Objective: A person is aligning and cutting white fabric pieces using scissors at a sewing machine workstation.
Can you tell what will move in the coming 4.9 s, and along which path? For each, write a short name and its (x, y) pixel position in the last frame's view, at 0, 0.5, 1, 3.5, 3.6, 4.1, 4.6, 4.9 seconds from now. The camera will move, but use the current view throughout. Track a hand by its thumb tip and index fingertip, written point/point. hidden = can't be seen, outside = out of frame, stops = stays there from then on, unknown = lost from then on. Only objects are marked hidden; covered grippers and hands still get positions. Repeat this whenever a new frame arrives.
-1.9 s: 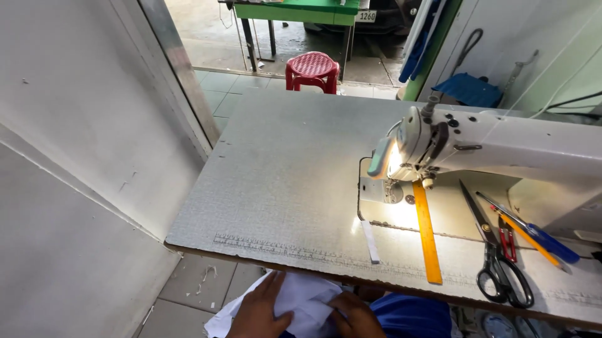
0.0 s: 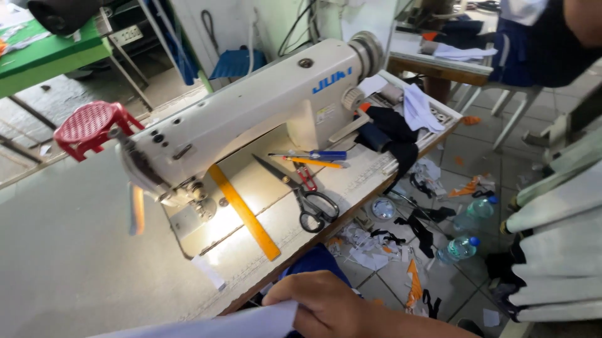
large white fabric piece: (221, 327) (119, 303) (77, 294) hidden (94, 331) stops
long white fabric strip: hidden hidden hidden (315, 273) (248, 316) (251, 314) outside (270, 312)
right hand: (284, 306)/(266, 300) (394, 88)/(394, 86) (367, 84)/(371, 90) (335, 250)/(324, 243) (252, 311)/(250, 304) (245, 323)/(243, 318) (253, 291)/(259, 300) (283, 269)/(282, 263)

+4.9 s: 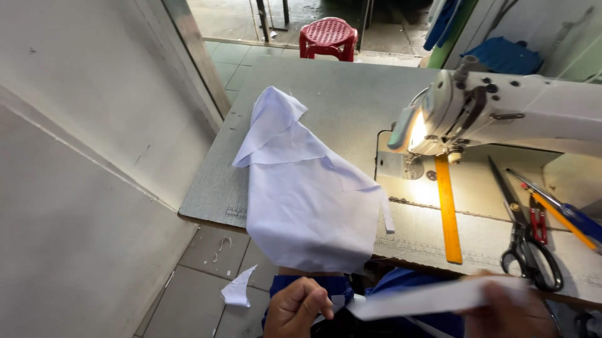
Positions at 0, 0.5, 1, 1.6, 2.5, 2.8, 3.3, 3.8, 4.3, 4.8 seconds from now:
large white fabric piece: (309, 192) (307, 197) (308, 216) (269, 334) (316, 219) (317, 216) (298, 214) (270, 170) (274, 167) (281, 172)
small white fabric strip: (387, 213) (387, 213) (387, 213) (387, 213) hidden hidden hidden (379, 205) (366, 100) (366, 100)
left hand: (321, 288)/(328, 306) (275, 171)/(273, 152) (233, 200)/(235, 196) outside (298, 208)/(269, 180) (295, 181)/(266, 151) (302, 199)/(279, 169) (298, 156)/(269, 133) (294, 162)/(265, 136) (300, 167)/(277, 139)
right hand: (486, 281)/(479, 274) (385, 215)/(382, 199) (364, 192)/(363, 190) outside/(500, 301) (427, 233)/(417, 227) (420, 239)/(413, 229) (387, 252)/(388, 236) (382, 247)/(371, 227) (482, 255)/(479, 247) (531, 250)/(544, 244)

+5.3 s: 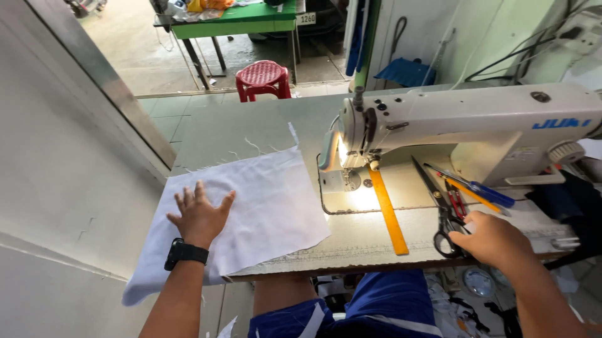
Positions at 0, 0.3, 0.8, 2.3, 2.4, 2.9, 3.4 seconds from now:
large white fabric piece: (235, 218) (233, 219) (229, 237) (224, 233) (223, 233) (222, 234) (227, 227)
black tailor's scissors: (442, 207) (440, 204) (453, 203) (330, 265) (330, 264) (332, 252) (375, 288)
small white fabric strip: (293, 134) (293, 134) (293, 134) (293, 134) (293, 134) (305, 204) (306, 266)
left hand: (234, 195)/(201, 183) (235, 195)/(199, 184) (228, 199)/(205, 193) (227, 224)/(211, 198) (227, 223)/(211, 197) (227, 224)/(211, 198) (218, 189)/(185, 186)
right hand: (451, 232)/(468, 222) (441, 229)/(460, 222) (449, 230)/(460, 233) (368, 300)/(376, 302) (367, 299)/(377, 303) (353, 288)/(362, 295) (433, 332)/(431, 328)

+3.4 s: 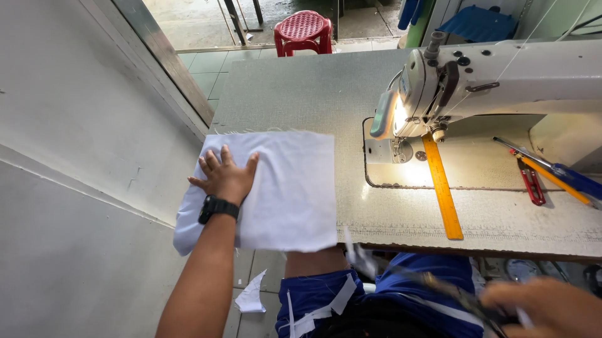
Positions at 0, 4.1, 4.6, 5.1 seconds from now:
large white fabric piece: (263, 192) (281, 163) (283, 164) (292, 167)
black tailor's scissors: (433, 284) hidden (386, 270) (386, 270)
left hand: (257, 153)/(223, 147) (325, 184)/(300, 155) (332, 188)/(308, 159) (336, 195)/(313, 166)

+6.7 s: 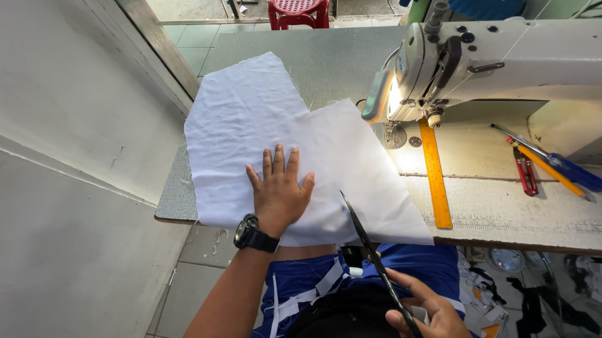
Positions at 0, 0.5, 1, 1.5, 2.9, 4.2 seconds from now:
large white fabric piece: (293, 160) (296, 167) (293, 169) (299, 174) (300, 187) (291, 190)
black tailor's scissors: (374, 256) (370, 252) (371, 253) (368, 250) (367, 245) (362, 237)
left hand: (311, 175)/(294, 149) (320, 191)/(301, 162) (326, 204)/(307, 174) (320, 190)/(303, 163) (328, 200)/(312, 173) (346, 242)/(330, 208)
right hand: (388, 307)/(384, 268) (383, 301)/(380, 264) (383, 309)/(383, 267) (378, 302)/(379, 262) (370, 290)/(370, 253) (362, 285)/(365, 248)

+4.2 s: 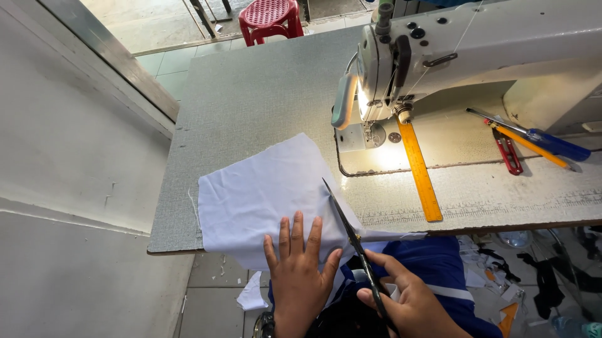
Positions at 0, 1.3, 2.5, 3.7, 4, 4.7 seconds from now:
large white fabric piece: (277, 207) (276, 215) (277, 212) (280, 215) (280, 214) (287, 221)
black tailor's scissors: (356, 242) (372, 258) (369, 255) (363, 247) (362, 243) (362, 241)
left hand: (339, 250)/(319, 218) (317, 201)/(311, 180) (318, 198)/(313, 174) (321, 204)/(316, 180) (326, 210)/(320, 184) (336, 229)/(329, 201)
right hand: (361, 292)/(360, 253) (392, 301)/(381, 269) (387, 305)/(380, 268) (369, 295)/(369, 254) (366, 287)/(367, 248) (362, 285)/(364, 245)

